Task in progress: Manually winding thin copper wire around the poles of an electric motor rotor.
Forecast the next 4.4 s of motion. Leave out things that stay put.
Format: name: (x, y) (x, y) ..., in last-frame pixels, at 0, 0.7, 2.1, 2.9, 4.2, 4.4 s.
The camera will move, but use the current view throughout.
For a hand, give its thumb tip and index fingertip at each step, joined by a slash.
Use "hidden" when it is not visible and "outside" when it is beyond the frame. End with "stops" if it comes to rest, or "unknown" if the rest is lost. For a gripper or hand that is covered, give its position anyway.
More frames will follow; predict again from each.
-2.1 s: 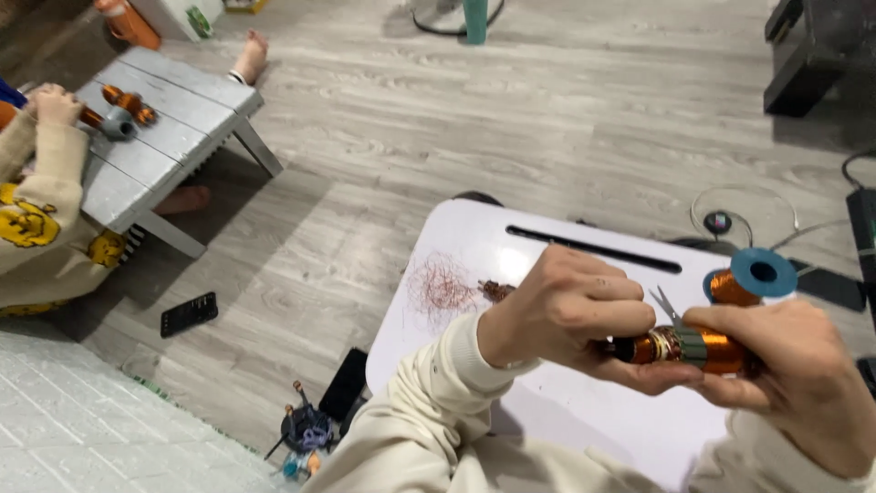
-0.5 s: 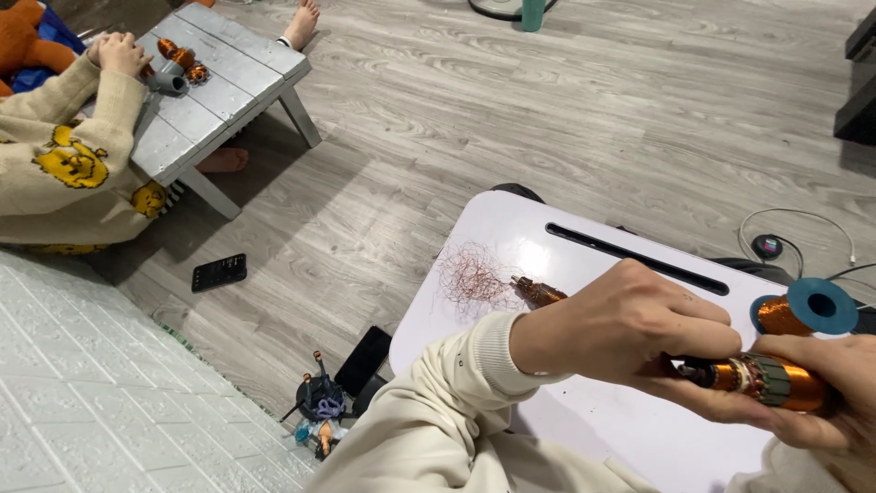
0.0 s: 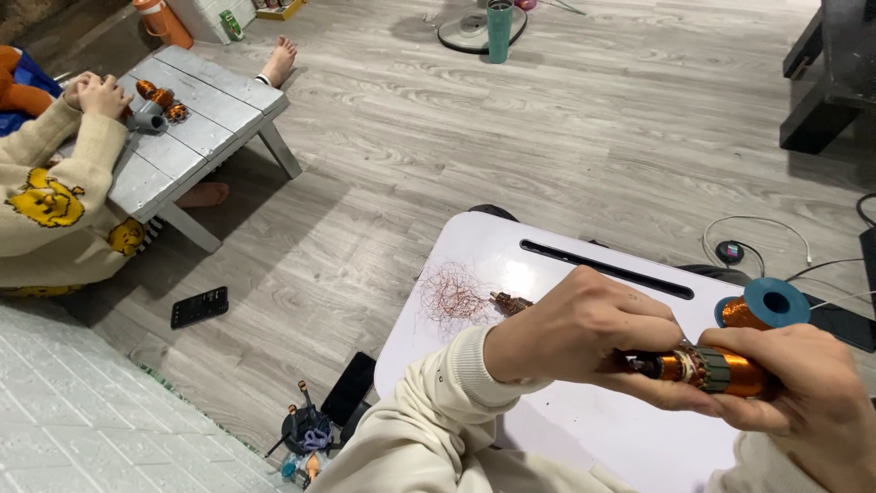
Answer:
large copper-wound motor rotor with steel shaft: (735, 374) (726, 382) (722, 372) (719, 366) (692, 331) (682, 333)
left hand: (701, 407)/(627, 350) (705, 410)/(618, 362) (697, 389)/(618, 351) (697, 378)/(619, 344) (689, 348)/(681, 311) (676, 339)/(679, 302)
right hand: (706, 400)/(704, 350) (693, 409)/(696, 361) (691, 406)/(688, 358) (692, 399)/(691, 355) (663, 351)/(699, 330) (656, 344)/(690, 321)

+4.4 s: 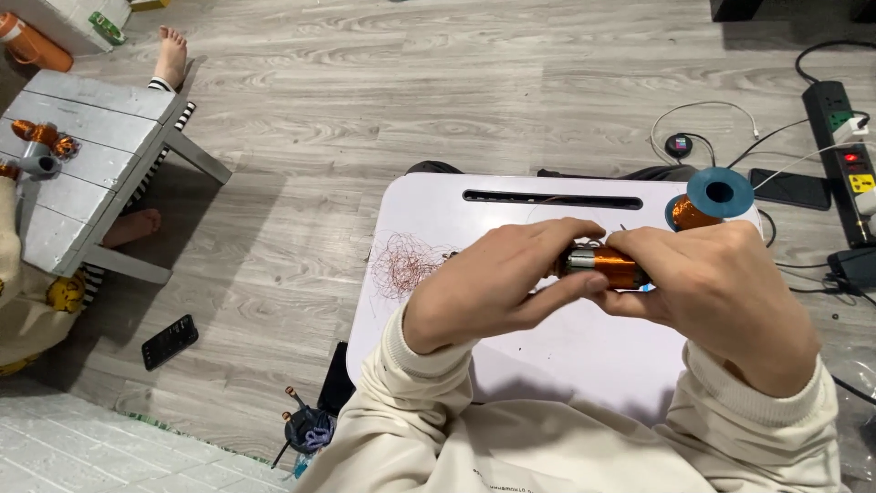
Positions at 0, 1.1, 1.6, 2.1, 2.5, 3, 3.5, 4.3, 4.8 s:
large copper-wound motor rotor with steel shaft: (612, 267) (610, 269) (604, 208) (603, 201) (618, 207) (619, 221) (631, 205) (632, 215) (622, 223)
left hand: (597, 282)/(599, 238) (597, 290)/(578, 268) (600, 235)/(607, 191) (591, 220)/(608, 185) (582, 223)/(634, 191) (583, 235)/(636, 201) (590, 213)/(647, 166) (596, 231)/(643, 174) (597, 256)/(637, 184)
right hand: (594, 281)/(623, 249) (592, 281)/(627, 257) (635, 256)/(769, 91) (618, 232)/(640, 234) (633, 230)/(658, 230) (635, 237)/(655, 234) (627, 230)/(654, 234) (634, 245)/(650, 261) (621, 254)/(631, 262)

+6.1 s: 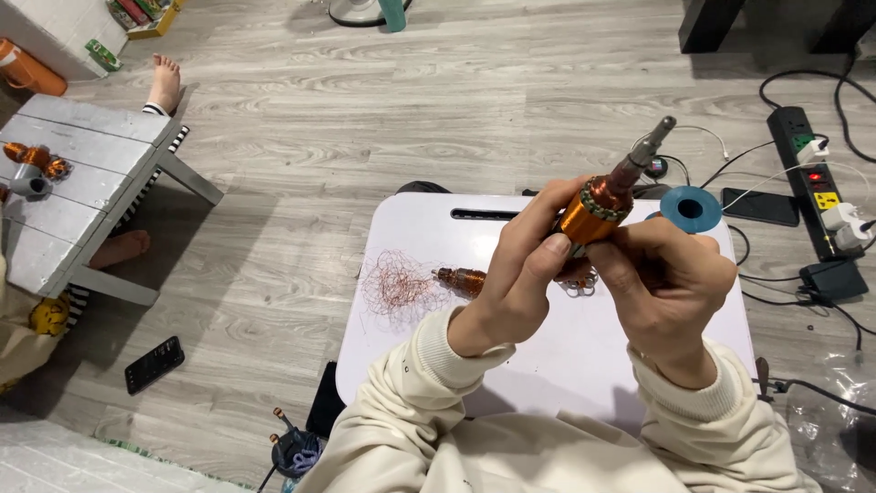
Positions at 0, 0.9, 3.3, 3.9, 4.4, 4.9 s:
large copper-wound motor rotor with steel shaft: (593, 215) (592, 205) (548, 174) (566, 142) outside (691, 38)
left hand: (564, 234)/(601, 184) (565, 225)/(592, 158) (542, 205)/(556, 134) (559, 172)/(572, 108) outside (652, 46)/(698, 8)

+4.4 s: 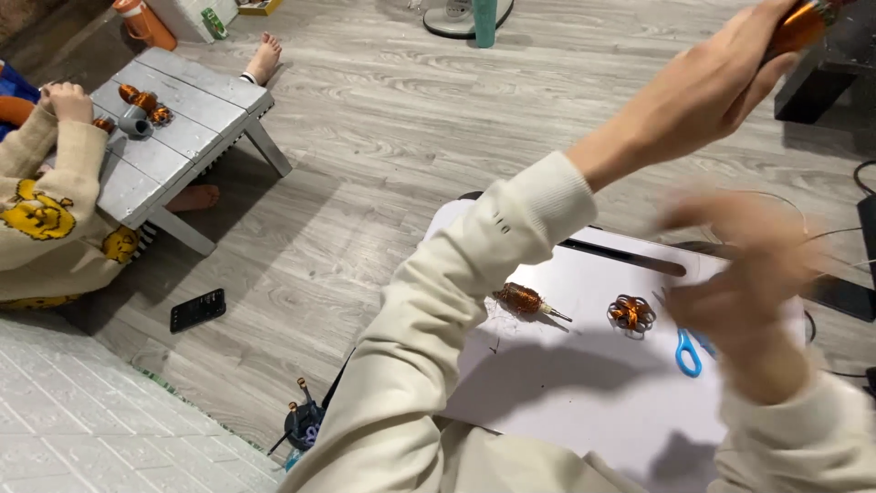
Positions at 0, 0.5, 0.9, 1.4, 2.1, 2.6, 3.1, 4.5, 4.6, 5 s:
large copper-wound motor rotor with steel shaft: (801, 25) (808, 110) (723, 105) (722, 128) (699, 95) (703, 138) (690, 150) (681, 244) (680, 242) (679, 236)
left hand: (788, 65)/(801, 1) (762, 112)/(823, 82) (734, 112)/(742, 93) (741, 134)/(764, 100) (685, 122)/(705, 51) (684, 169)/(711, 107) (664, 180)/(698, 123) (660, 244)/(705, 209) (657, 237)/(704, 212) (659, 230)/(701, 207)
right hand: (683, 309)/(685, 241) (433, 347)/(418, 320) (429, 449)/(415, 421) (565, 228)/(571, 171) (585, 250)/(574, 243) (526, 315)/(541, 311) (523, 315)/(529, 304) (695, 273)/(701, 293) (690, 275)/(696, 291) (697, 273)/(705, 291)

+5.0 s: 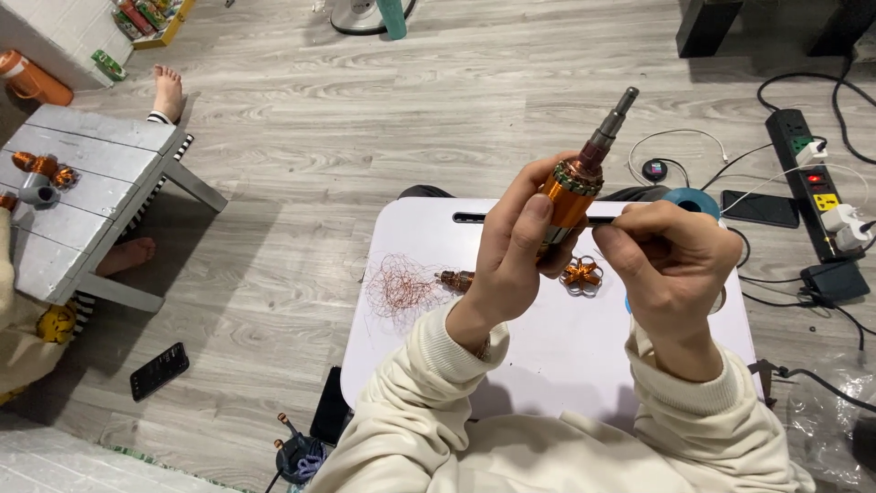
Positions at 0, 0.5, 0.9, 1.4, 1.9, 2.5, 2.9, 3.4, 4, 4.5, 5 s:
large copper-wound motor rotor with steel shaft: (568, 197) (576, 206) (569, 196) (574, 194) (574, 204) (584, 206) (585, 212) (598, 202) stops
left hand: (546, 196)/(584, 164) (555, 202)/(591, 173) (573, 206)/(581, 166) (552, 207)/(585, 158) (560, 234)/(586, 168) (564, 233)/(595, 169) (561, 235)/(599, 181) (572, 223)/(606, 164) (572, 214)/(603, 153) (568, 219)/(607, 168) (572, 217)/(601, 162)
right hand: (602, 227)/(613, 242) (596, 230)/(606, 238) (591, 213)/(603, 231) (589, 209)/(593, 227) (591, 218)/(591, 228) (593, 232)/(602, 233) (597, 240)/(601, 234) (599, 232)/(602, 231) (596, 233)/(602, 237) (606, 238)/(610, 232) (603, 234)/(604, 225)

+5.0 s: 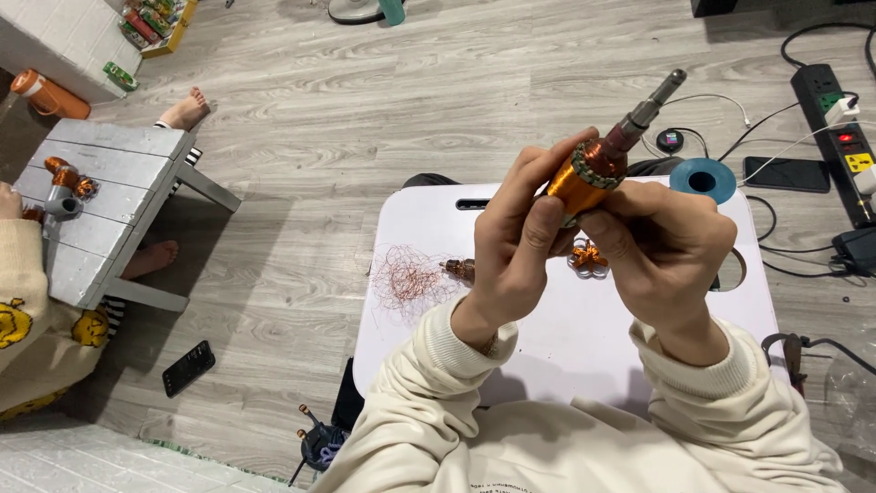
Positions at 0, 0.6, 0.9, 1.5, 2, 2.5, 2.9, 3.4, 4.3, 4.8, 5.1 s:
left hand: (551, 199)/(582, 138) (561, 208)/(583, 137) (548, 206)/(584, 149) (560, 221)/(591, 137) (552, 217)/(583, 151) (558, 224)/(588, 136) (556, 222)/(576, 145) (551, 223)/(582, 147) (558, 217)/(590, 141) (559, 218)/(591, 147) (557, 196)/(576, 131)
right hand: (592, 213)/(594, 204) (597, 219)/(599, 213) (596, 220)/(599, 212) (600, 218)/(608, 210) (594, 218)/(600, 209) (599, 220)/(611, 212) (588, 215)/(594, 208) (587, 216)/(593, 210) (592, 214)/(602, 202) (596, 216)/(602, 211) (595, 202)/(605, 201)

